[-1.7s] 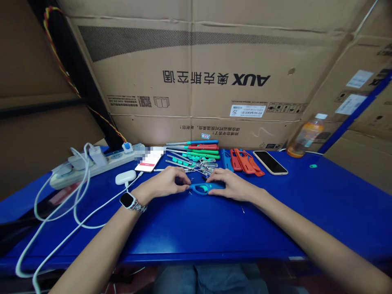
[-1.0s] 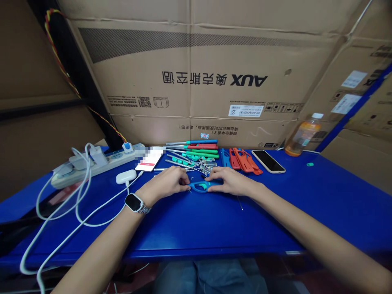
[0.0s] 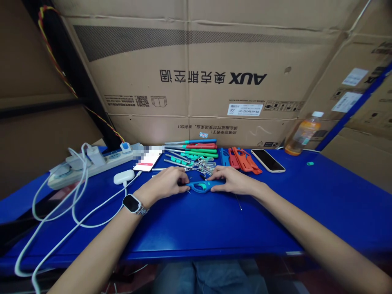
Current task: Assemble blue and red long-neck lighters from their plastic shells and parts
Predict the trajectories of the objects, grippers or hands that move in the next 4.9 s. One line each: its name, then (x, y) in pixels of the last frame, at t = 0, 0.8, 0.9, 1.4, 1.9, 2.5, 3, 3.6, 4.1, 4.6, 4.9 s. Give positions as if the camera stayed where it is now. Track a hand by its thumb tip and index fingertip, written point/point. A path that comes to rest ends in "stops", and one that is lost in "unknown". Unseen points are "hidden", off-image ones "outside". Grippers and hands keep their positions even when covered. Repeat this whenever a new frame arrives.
blue long-neck lighter: (198, 187) (197, 186) (198, 185) (197, 186) (197, 183) (196, 181) (195, 177) (196, 171) (194, 167) (184, 168) (174, 160)
left hand: (189, 188)/(187, 187) (186, 188)/(186, 186) (187, 188)/(187, 186) (187, 188)/(186, 187) (186, 183)/(185, 180) (191, 183)/(191, 180) (191, 180)/(190, 177) (192, 174)/(194, 168) (191, 154)/(193, 160) (182, 147)/(185, 152) (185, 154)/(183, 158)
right hand: (211, 191)/(207, 182) (214, 189)/(211, 182) (213, 189)/(211, 183) (211, 189)/(208, 181) (210, 191)/(211, 183) (210, 188)/(213, 182) (208, 185)/(209, 181) (207, 181)/(212, 181) (199, 173)/(198, 185) (193, 178)/(196, 195) (205, 169)/(208, 178)

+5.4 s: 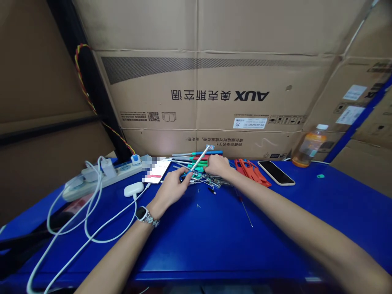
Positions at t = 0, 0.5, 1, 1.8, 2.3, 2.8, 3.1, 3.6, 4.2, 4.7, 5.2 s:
blue long-neck lighter: (186, 175) (184, 175) (188, 180) (190, 185) (192, 189) (197, 185) (197, 187) (198, 187) (200, 183) (204, 176) (203, 211)
small green collar: hidden hidden (225, 162) (229, 163) (220, 176) (206, 182) (205, 184) (203, 184) (197, 166) (196, 166) hidden
left hand: (193, 173)/(191, 179) (194, 174)/(191, 180) (199, 179)/(195, 185) (203, 183)/(198, 192) (204, 186)/(202, 188) (204, 187)/(202, 173) (203, 188)/(203, 175) (204, 189)/(206, 176) (198, 158)/(201, 160) (196, 161)/(203, 166) (208, 217)/(208, 207)
right hand: (206, 168)/(208, 165) (207, 171)/(206, 168) (224, 160)/(222, 158) (229, 163)/(227, 162) (222, 178)/(222, 175) (208, 185)/(211, 181) (207, 184)/(211, 183) (203, 184)/(210, 185) (196, 191)/(195, 197) (213, 176)/(211, 189) (212, 217)/(214, 211)

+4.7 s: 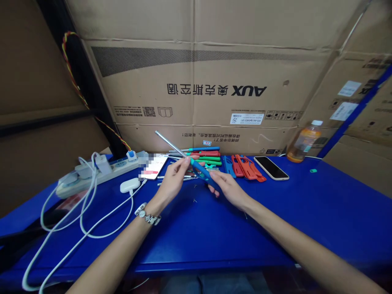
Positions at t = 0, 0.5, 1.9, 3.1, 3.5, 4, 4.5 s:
blue long-neck lighter: (201, 171) (200, 206) (210, 198) (187, 205) stops
small green collar: (192, 162) hidden hidden (173, 209) stops
purple-handled screwdriver: (245, 215) (245, 215) (238, 195) (201, 172) (203, 170) (210, 168) (210, 168)
left hand: (192, 157)/(200, 162) (205, 212)/(204, 202) (222, 205)/(220, 194) (189, 179)/(188, 184) (187, 181)/(189, 182) (197, 183)/(195, 184) (196, 184)/(195, 186)
right hand: (209, 172)/(208, 184) (208, 211)/(211, 206) (234, 188)/(238, 187) (199, 174)/(203, 170) (201, 171)/(206, 168) (206, 165)/(213, 164) (207, 166)/(211, 165)

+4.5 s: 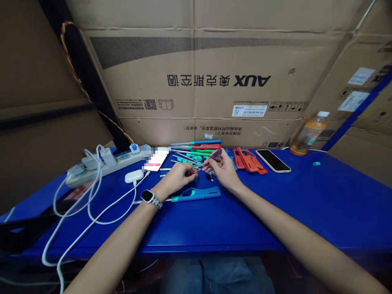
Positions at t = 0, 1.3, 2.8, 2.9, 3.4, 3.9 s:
blue long-neck lighter: (188, 195) (204, 191) stops
purple-handled screwdriver: (211, 159) (224, 166) stops
left hand: (197, 175)/(196, 177) (216, 195)/(213, 187) (229, 155)/(227, 152) (230, 155)/(222, 154) (232, 161)/(225, 155) (229, 157)/(230, 155)
right hand: (207, 158)/(212, 157) (218, 167)/(221, 166) (217, 167)/(222, 170) (215, 166)/(226, 169) (214, 168)/(219, 167) (220, 166)/(223, 168)

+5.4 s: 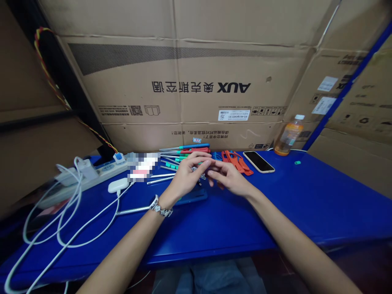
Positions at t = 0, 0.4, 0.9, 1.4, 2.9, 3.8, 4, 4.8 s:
blue long-neck lighter: (185, 198) (185, 198) (185, 198) (185, 198) (191, 197) (185, 195) (191, 176) (192, 146)
purple-handled screwdriver: (207, 169) (207, 168) (206, 170) (204, 172) (207, 169) (220, 194) stops
left hand: (211, 162)/(215, 164) (213, 162)/(210, 165) (211, 162)/(205, 165) (198, 173)/(199, 170) (204, 199)/(201, 193) (188, 199)/(193, 189) (192, 181)/(197, 170) (184, 148)/(188, 148)
right hand: (205, 173)/(203, 173) (201, 173)/(209, 171) (200, 175)/(210, 172) (204, 172)/(201, 168) (200, 168)/(209, 168) (204, 183)/(205, 179) (200, 184)/(195, 174) (201, 148)/(199, 142)

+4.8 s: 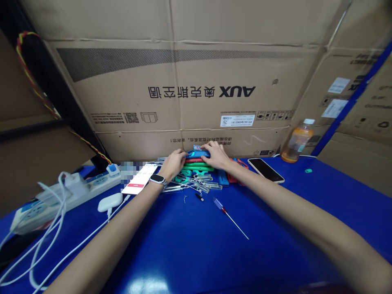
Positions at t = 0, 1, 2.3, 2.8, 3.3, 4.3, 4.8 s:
blue lighter shell half: (221, 176) hidden (224, 167) (190, 212) (192, 219) (189, 215) (193, 217)
blue lighter shell half: (225, 177) hidden (230, 169) (188, 218) (187, 226) (169, 215) (202, 172)
left hand: (184, 157)/(189, 156) (181, 175)/(185, 175) (202, 182)/(204, 183) (187, 214)/(190, 196) (188, 226)/(189, 207) (170, 191)/(171, 196) (184, 211)/(186, 213)
right hand: (202, 156)/(200, 149) (207, 165)/(204, 160) (227, 173)/(233, 176) (197, 217)/(207, 220) (198, 223)/(199, 212) (197, 223)/(197, 214) (205, 170)/(203, 163)

